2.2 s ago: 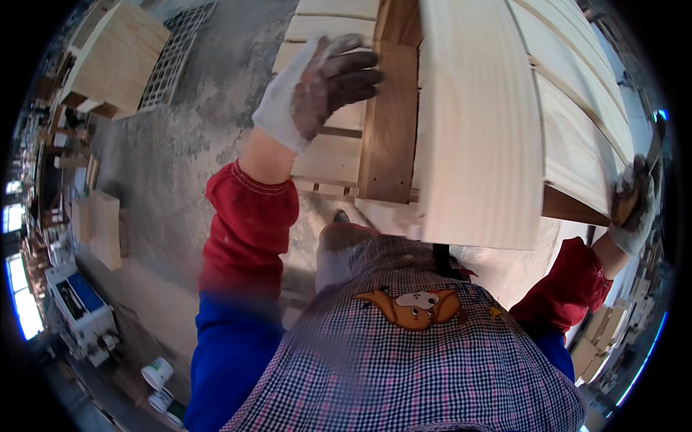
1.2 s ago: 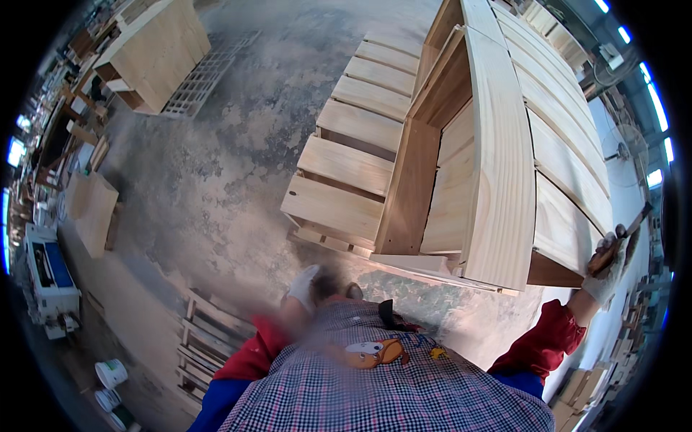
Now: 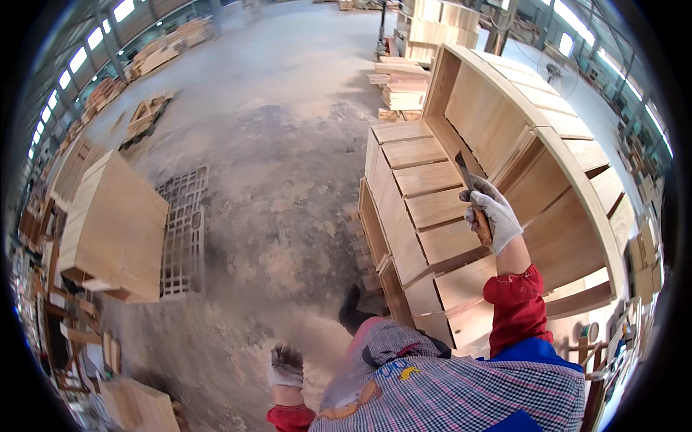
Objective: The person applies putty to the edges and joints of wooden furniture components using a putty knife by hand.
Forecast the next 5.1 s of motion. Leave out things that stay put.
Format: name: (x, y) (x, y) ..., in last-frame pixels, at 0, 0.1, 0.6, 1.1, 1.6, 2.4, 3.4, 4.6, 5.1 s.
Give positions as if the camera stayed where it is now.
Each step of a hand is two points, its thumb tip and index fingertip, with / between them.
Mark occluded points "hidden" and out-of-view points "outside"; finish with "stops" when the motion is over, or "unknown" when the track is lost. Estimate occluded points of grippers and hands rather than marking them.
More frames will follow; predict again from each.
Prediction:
putty knife with wooden handle: (471, 194) (460, 188) (429, 137) (437, 141) (434, 156) (572, 186) (575, 185) (250, 353) (321, 423)
left hand: (271, 349)/(278, 349) (265, 323)/(274, 321) (295, 198)/(302, 201) (317, 137)/(322, 142) (352, 126)/(355, 131) (487, 69)/(496, 87) (486, 78)/(492, 87) (386, 357)/(387, 365) (450, 398)/(447, 402)
right hand: (475, 193)/(469, 178) (462, 184)/(457, 174) (427, 141)/(428, 137) (435, 142)/(437, 144) (432, 153)/(433, 157) (565, 176)/(572, 188) (565, 169)/(568, 179) (256, 361)/(256, 359) (329, 428)/(329, 427)

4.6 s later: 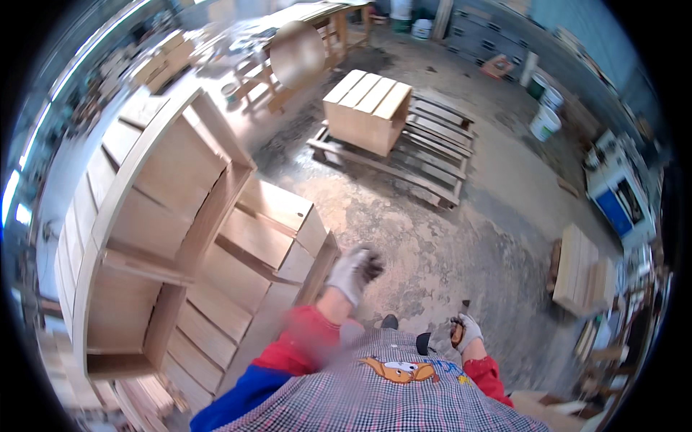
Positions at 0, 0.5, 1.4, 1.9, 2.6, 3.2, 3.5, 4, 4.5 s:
putty knife with wooden handle: (461, 322) (447, 229) (383, 96) (388, 131) (371, 106) (381, 106) (369, 96) (367, 121) (348, 117)
light wooden drawer frame: (343, 93) (343, 93) (343, 93) (351, 92) (310, 88) (313, 97) (349, 103) (426, 165) (422, 70)
left hand: (367, 251)/(370, 244) (351, 174)/(354, 173) (326, 118)/(327, 120) (337, 106)/(331, 109) (299, 106)/(298, 118) (298, 131)/(300, 139) (351, 121)/(351, 126) (441, 160)/(426, 169) (422, 124)/(393, 132)
right hand: (460, 313)/(459, 315) (445, 222)/(444, 223) (382, 94)/(381, 97) (386, 128)/(387, 134) (369, 104)/(369, 107) (378, 104)/(375, 107) (374, 95)/(371, 98) (378, 126)/(371, 132) (348, 119)/(339, 124)

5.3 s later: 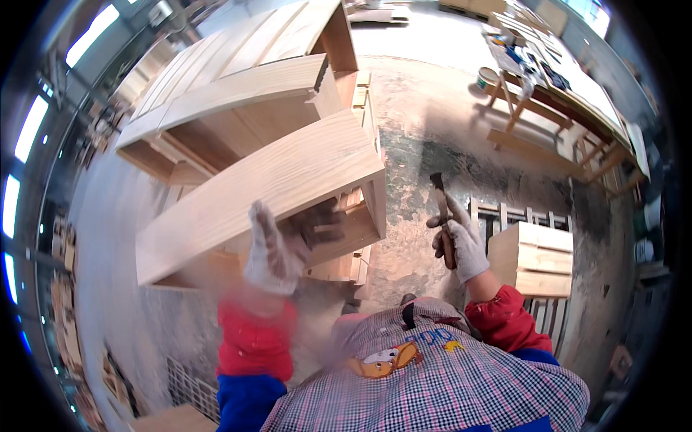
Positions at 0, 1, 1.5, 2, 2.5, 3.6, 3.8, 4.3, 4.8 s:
putty knife with wooden handle: (443, 214) (377, 174) (376, 171) (378, 172) (381, 165) (387, 247) (387, 250) (389, 247) (393, 254)
light wooden drawer frame: (270, 211) (247, 193) (253, 186) (250, 182) (260, 192) (293, 196) (295, 198) (294, 198) (290, 201)
left hand: (253, 202)/(316, 188) (218, 192)/(229, 149) (219, 187)/(229, 147) (219, 188)/(229, 147) (215, 188)/(228, 144) (197, 166)/(194, 135) (198, 167)/(200, 134) (200, 167)/(201, 134) (206, 171)/(218, 135)
right hand: (453, 222)/(448, 196) (386, 209)/(383, 171) (385, 202)/(382, 169) (392, 209)/(385, 172) (395, 204)/(387, 171) (390, 254)/(389, 252) (390, 257)/(389, 254) (390, 252)/(388, 249) (397, 259)/(397, 258)

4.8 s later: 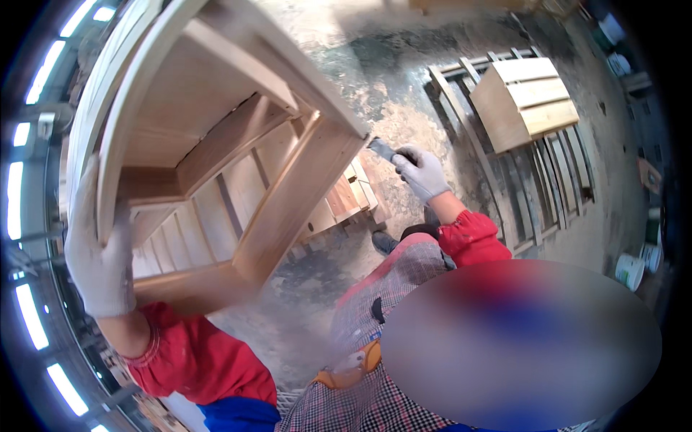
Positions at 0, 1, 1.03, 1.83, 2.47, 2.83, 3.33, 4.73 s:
putty knife with wooden handle: (390, 154) (454, 226) (452, 230) (200, 338) (196, 331) (192, 334) (184, 344) (285, 272)
light wooden drawer frame: (216, 162) (215, 199) (214, 200) (232, 194) (223, 197) (221, 195) (219, 199) (193, 226)
left hand: (111, 206)/(97, 157) (187, 290)/(136, 229) (182, 302)/(138, 244) (119, 255)/(121, 236) (118, 261)/(119, 238) (118, 261)/(119, 240) (115, 257)/(116, 232) (83, 230)/(88, 206)
right hand: (398, 157)/(397, 156) (447, 212)/(446, 193) (445, 218)/(445, 198) (218, 348)/(197, 339) (212, 340)/(194, 331) (210, 344)/(192, 337) (208, 356)/(183, 349) (290, 274)/(289, 277)

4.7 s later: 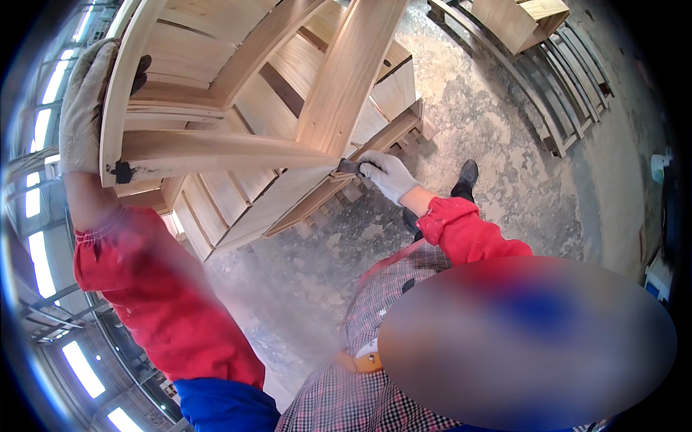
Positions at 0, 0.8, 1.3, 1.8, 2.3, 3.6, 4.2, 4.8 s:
putty knife with wooden handle: (357, 167) (358, 171) (364, 170) (461, 165) (520, 130) outside outside outside
light wooden drawer frame: (243, 81) (241, 86) (242, 84) outside stops
left hand: (105, 54)/(118, 41) (97, 59)/(115, 43) (107, 59)/(119, 44) (83, 91)/(89, 75) outside unknown
right hand: (363, 167)/(363, 173) (366, 171)/(366, 176) (372, 171)/(371, 171) (459, 149)/(454, 154) (516, 117)/(511, 118) outside outside outside

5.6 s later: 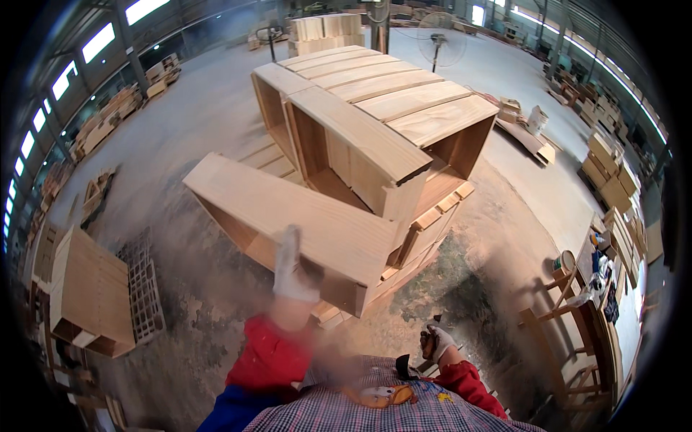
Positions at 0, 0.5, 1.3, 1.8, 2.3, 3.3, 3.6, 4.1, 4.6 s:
putty knife with wooden handle: (430, 338) (409, 304) (405, 266) (414, 303) (329, 322) (329, 321) (329, 318) (340, 311) (343, 299)
light wooden drawer frame: (290, 232) (312, 232) (309, 202) (305, 206) (305, 211) (306, 204) (304, 203) stops
left hand: (286, 233)/(291, 217) (265, 191)/(276, 180) (301, 252)/(296, 215) (245, 161)/(255, 144) (255, 149)/(262, 129) (247, 151)/(258, 136) stops
right hand: (428, 326)/(426, 331) (399, 310)/(399, 290) (381, 271)/(381, 252) (414, 317)/(410, 281) (345, 352)/(332, 313) (344, 347)/(328, 315) (345, 344)/(331, 317) (354, 336)/(340, 309) (380, 323)/(353, 299)

